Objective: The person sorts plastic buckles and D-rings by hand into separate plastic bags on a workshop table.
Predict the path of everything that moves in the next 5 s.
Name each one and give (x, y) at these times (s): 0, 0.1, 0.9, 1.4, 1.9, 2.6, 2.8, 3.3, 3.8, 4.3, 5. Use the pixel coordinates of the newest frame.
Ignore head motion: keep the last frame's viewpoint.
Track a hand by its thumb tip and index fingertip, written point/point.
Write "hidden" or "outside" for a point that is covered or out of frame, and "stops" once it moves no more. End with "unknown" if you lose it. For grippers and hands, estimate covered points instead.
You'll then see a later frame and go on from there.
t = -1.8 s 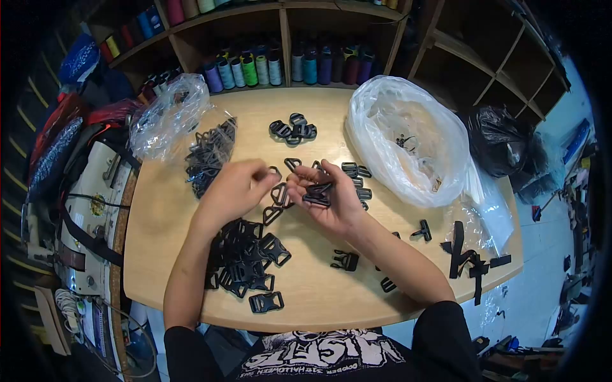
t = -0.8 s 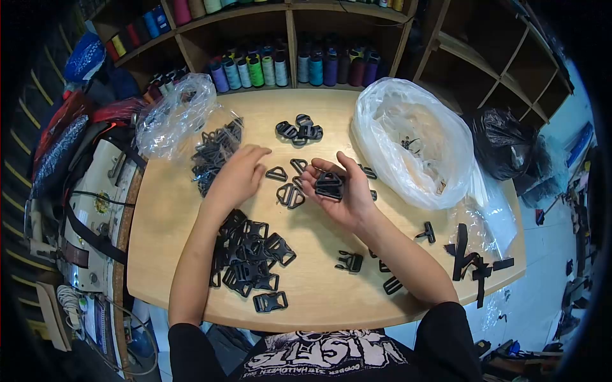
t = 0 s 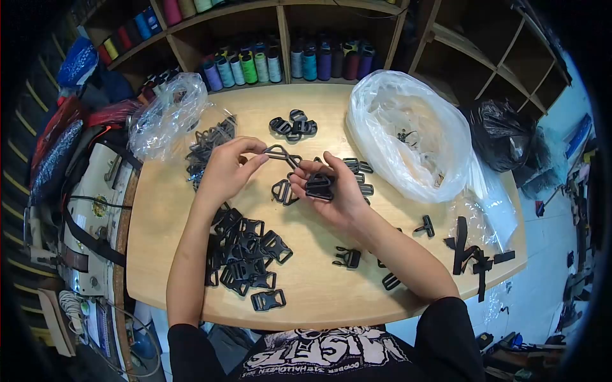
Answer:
bunch of black triangular D-rings: (319, 186) (318, 186) (345, 161) (335, 167) (328, 168) hidden hidden hidden hidden hidden hidden
small bunch of black triangular D-rings: hidden hidden hidden hidden hidden hidden hidden (310, 169) (311, 164) (320, 151) (332, 136)
black triangular D-ring: (276, 153) (290, 162) hidden hidden hidden hidden hidden hidden hidden hidden hidden
black triangular D-ring: (294, 162) (294, 163) (295, 165) (315, 142) hidden hidden hidden hidden hidden hidden hidden
left hand: (264, 158)/(263, 149) (278, 164)/(279, 152) (288, 169)/(298, 153) (309, 153)/(306, 135) (300, 159)/(300, 144) (280, 186)/(272, 167) (285, 180)/(277, 166) (284, 194)/(269, 185) (275, 190)/(271, 181) (264, 171)/(264, 167) (294, 181)/(292, 161)
right hand: (327, 152)/(302, 164) (326, 152)/(299, 165) (352, 133)/(331, 140) (347, 137)/(320, 144) (343, 136)/(312, 143) (127, 105)/(145, 96) (150, 129)/(169, 115) (245, 103)/(246, 99) (319, 164)/(313, 156) (319, 145)/(312, 147) (339, 122)/(331, 126)

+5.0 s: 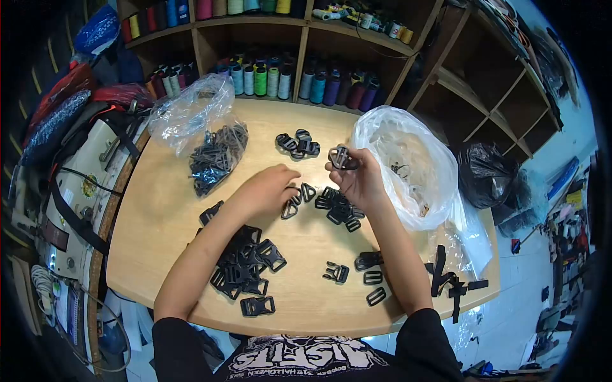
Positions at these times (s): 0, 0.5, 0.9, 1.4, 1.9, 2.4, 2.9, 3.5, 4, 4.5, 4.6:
clear plastic bag of black D-rings: (202, 133) (202, 133) (202, 133) (202, 133) (202, 133) (202, 133) (202, 133) (204, 137) (221, 142) (190, 102) (189, 109)
small bunch of black triangular D-rings: (342, 159) (316, 177) (309, 185) (346, 166) (329, 177) (308, 190) (228, 55) hidden hidden hidden hidden
black triangular D-ring: (289, 210) (289, 210) (289, 210) (294, 213) (295, 193) hidden hidden hidden hidden hidden hidden
left hand: (296, 196)/(296, 177) (290, 186)/(283, 172) (286, 203)/(291, 183) (284, 221)/(296, 210) (293, 206)/(304, 183) (306, 206)/(315, 166) (146, 90)/(149, 83) (168, 116)/(160, 104) (223, 143)/(209, 99) (177, 90)/(178, 70) (179, 100)/(179, 81)
right hand: (348, 148)/(340, 151) (311, 168)/(310, 171) (299, 194)/(314, 186) (345, 144)/(336, 151) (330, 151)/(318, 163) (316, 160)/(290, 178) (204, 60)/(212, 63) (189, 105)/(189, 88) (218, 112)/(223, 114) (475, 138)/(467, 120) (499, 161)/(493, 150)

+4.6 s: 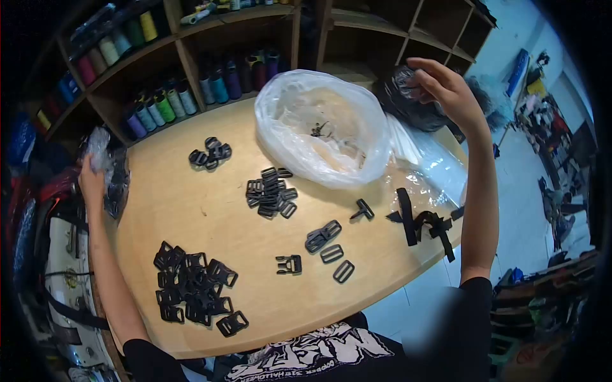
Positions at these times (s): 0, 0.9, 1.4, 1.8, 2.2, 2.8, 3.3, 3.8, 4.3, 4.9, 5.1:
clear plastic bag for buckles: hidden (419, 165) (416, 147) (426, 122) (428, 63) (172, 135) (144, 157) (157, 194) (149, 186) (145, 188) (146, 190)
left hand: (98, 169)/(91, 152) (115, 169)/(82, 137) (333, 152)/(347, 131) (415, 102)/(414, 103) (415, 9)/(417, 4) (97, 117)/(80, 119) (113, 145)/(123, 133) (128, 186)/(134, 176) (133, 205)/(129, 177) (129, 192)/(120, 173) (117, 194)/(116, 184)
right hand: (419, 73)/(408, 64) (401, 150)/(403, 143) (419, 134)/(417, 129) (425, 143)/(438, 121) (448, 133)/(441, 130) (267, 63)/(268, 72) (153, 145)/(156, 128) (162, 144)/(156, 135) (169, 151)/(167, 127) (155, 147)/(154, 150) (161, 181)/(165, 164)

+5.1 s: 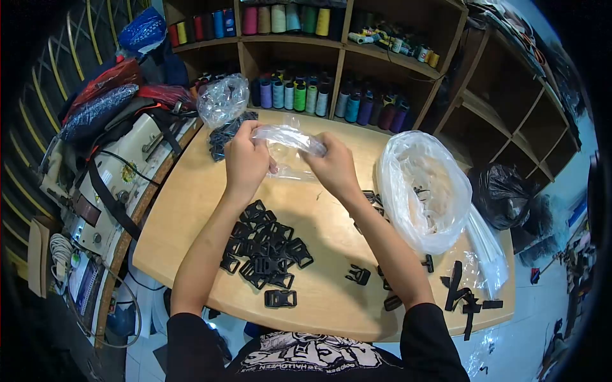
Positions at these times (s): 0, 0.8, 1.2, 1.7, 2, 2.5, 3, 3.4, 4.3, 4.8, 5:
black plastic buckle: (299, 252) (299, 252) (299, 252) (299, 252) (299, 252) (312, 245) (267, 168) (267, 168) hidden hidden hidden
black plastic buckle: (280, 299) (280, 299) (280, 299) (280, 299) (280, 299) (280, 299) (280, 299) (280, 299) (280, 299) (278, 302) (291, 222)
black plastic buckle: hidden hidden hidden hidden hidden hidden (271, 238) (267, 242) (268, 168) stops
left hand: (264, 136)/(266, 129) (256, 126)/(249, 112) (272, 128)/(279, 108) (269, 137)/(271, 115) (258, 138)/(248, 124) (269, 143)/(266, 137) (268, 142)/(264, 138) (263, 142)/(259, 138) stops
right hand: (304, 153)/(312, 143) (310, 138)/(315, 120) (314, 135)/(308, 102) (309, 130)/(319, 93) (295, 191)/(298, 160) (310, 255)/(312, 233) (295, 143)/(302, 127) (277, 269)/(264, 243) (276, 153)/(294, 146) (287, 309)/(279, 287) (283, 235)/(278, 227)

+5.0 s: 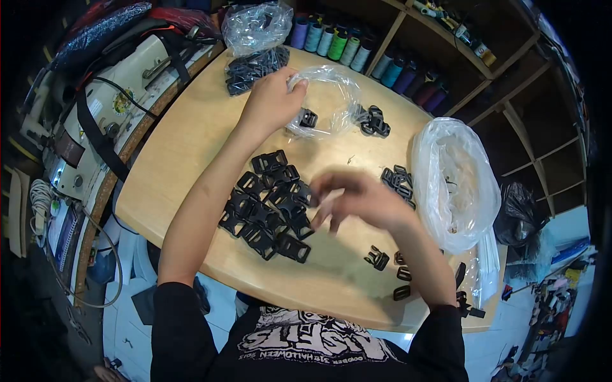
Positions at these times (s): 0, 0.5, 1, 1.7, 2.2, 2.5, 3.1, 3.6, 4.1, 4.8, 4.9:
black plastic buckle: (330, 192) (299, 131) hidden hidden hidden hidden hidden hidden hidden hidden hidden
black plastic buckle: (283, 178) (283, 178) (283, 178) (278, 181) (326, 110) (309, 112) hidden hidden hidden hidden hidden
black plastic buckle: hidden hidden hidden hidden (281, 190) (281, 190) (296, 145) hidden hidden hidden hidden
black plastic buckle: (303, 193) (303, 193) (303, 193) (303, 193) (303, 193) (303, 193) (303, 193) (303, 193) (309, 139) hidden hidden
black plastic buckle: (269, 161) (269, 161) (269, 161) (269, 161) (269, 161) (269, 161) (269, 161) (269, 161) (269, 161) (272, 158) (282, 160)
left hand: (305, 84)/(297, 78) (304, 81)/(296, 75) (297, 77)/(287, 75) (294, 76)/(289, 83) (298, 78)/(294, 84) stops
right hand: (324, 210)/(312, 195) (329, 129)/(331, 118) (301, 149)/(304, 130) (284, 190)/(280, 168) (337, 98)/(334, 99) (319, 140)/(314, 140) (304, 155)/(299, 155) (314, 183)/(307, 171) (318, 140)/(316, 137) (268, 172)/(288, 151) (283, 176)/(298, 160)

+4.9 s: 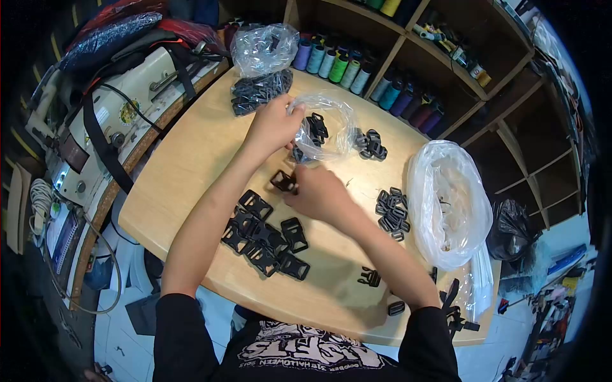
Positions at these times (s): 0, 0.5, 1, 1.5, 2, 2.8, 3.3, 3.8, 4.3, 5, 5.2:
black plastic buckle: (284, 181) (316, 126) hidden hidden hidden hidden hidden hidden hidden hidden hidden
black plastic buckle: (295, 235) (295, 235) (309, 225) (331, 176) hidden hidden hidden hidden hidden hidden hidden
black plastic buckle: hidden (269, 237) (269, 237) (269, 237) (265, 232) (324, 128) (325, 131) hidden hidden hidden hidden
black plastic buckle: hidden hidden hidden hidden hidden (273, 239) (259, 234) (321, 128) hidden hidden hidden
black plastic buckle: (262, 259) (262, 259) (262, 259) (262, 259) (262, 259) (262, 259) (262, 259) (262, 259) (262, 259) (262, 259) (258, 240)
right hand: (286, 197)/(300, 182) (312, 181)/(328, 188) (305, 228)/(307, 209) (322, 192)/(314, 174) (271, 239)/(272, 203) (319, 146)/(336, 141) (272, 244)/(274, 218) (342, 116)/(349, 113) (297, 280)/(299, 251) (260, 248)/(270, 218) (262, 258)/(272, 234)

